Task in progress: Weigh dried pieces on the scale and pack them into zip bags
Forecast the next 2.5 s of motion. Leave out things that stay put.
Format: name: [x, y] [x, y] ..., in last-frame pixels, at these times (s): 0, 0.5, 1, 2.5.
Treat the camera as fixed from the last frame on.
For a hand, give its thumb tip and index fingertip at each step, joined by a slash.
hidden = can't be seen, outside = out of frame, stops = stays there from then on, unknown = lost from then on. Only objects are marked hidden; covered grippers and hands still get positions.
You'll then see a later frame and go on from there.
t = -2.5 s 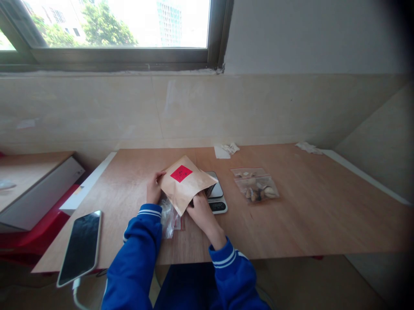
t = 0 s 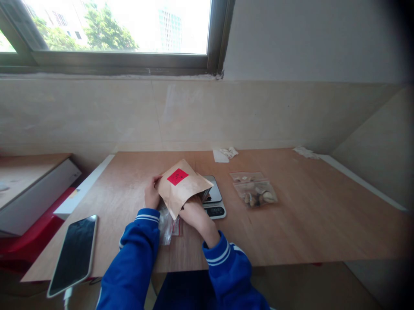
brown paper pouch with red label: [182, 185] [182, 185] [181, 184] [177, 171]
brown dried slice: hidden hidden [190, 201] [206, 184]

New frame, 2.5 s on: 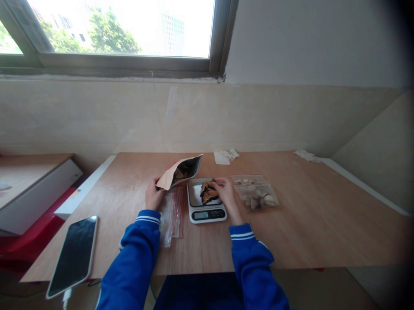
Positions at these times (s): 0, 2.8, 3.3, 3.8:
brown paper pouch with red label: [178, 172] [182, 180] [171, 160] [175, 164]
dark dried slice: hidden [213, 192] [195, 197] [197, 196]
right hand: [213, 181]/[216, 180] [211, 196]/[216, 190] [196, 201]/[188, 196] [208, 175]/[200, 170]

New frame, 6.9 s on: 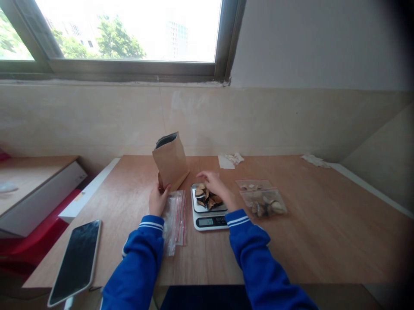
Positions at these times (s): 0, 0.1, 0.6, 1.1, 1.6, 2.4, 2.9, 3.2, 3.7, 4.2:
dark dried slice: [201, 201] [201, 201] [201, 201] [201, 201] [201, 201] [199, 202] [242, 210] [240, 214] stops
left hand: [170, 186]/[166, 185] [170, 186]/[165, 185] [160, 188]/[152, 184] [175, 225]/[170, 229] [175, 218]/[172, 225] [173, 218]/[174, 224] [174, 219]/[173, 225] [174, 219]/[173, 224] [174, 219]/[173, 225] [170, 195]/[154, 186]

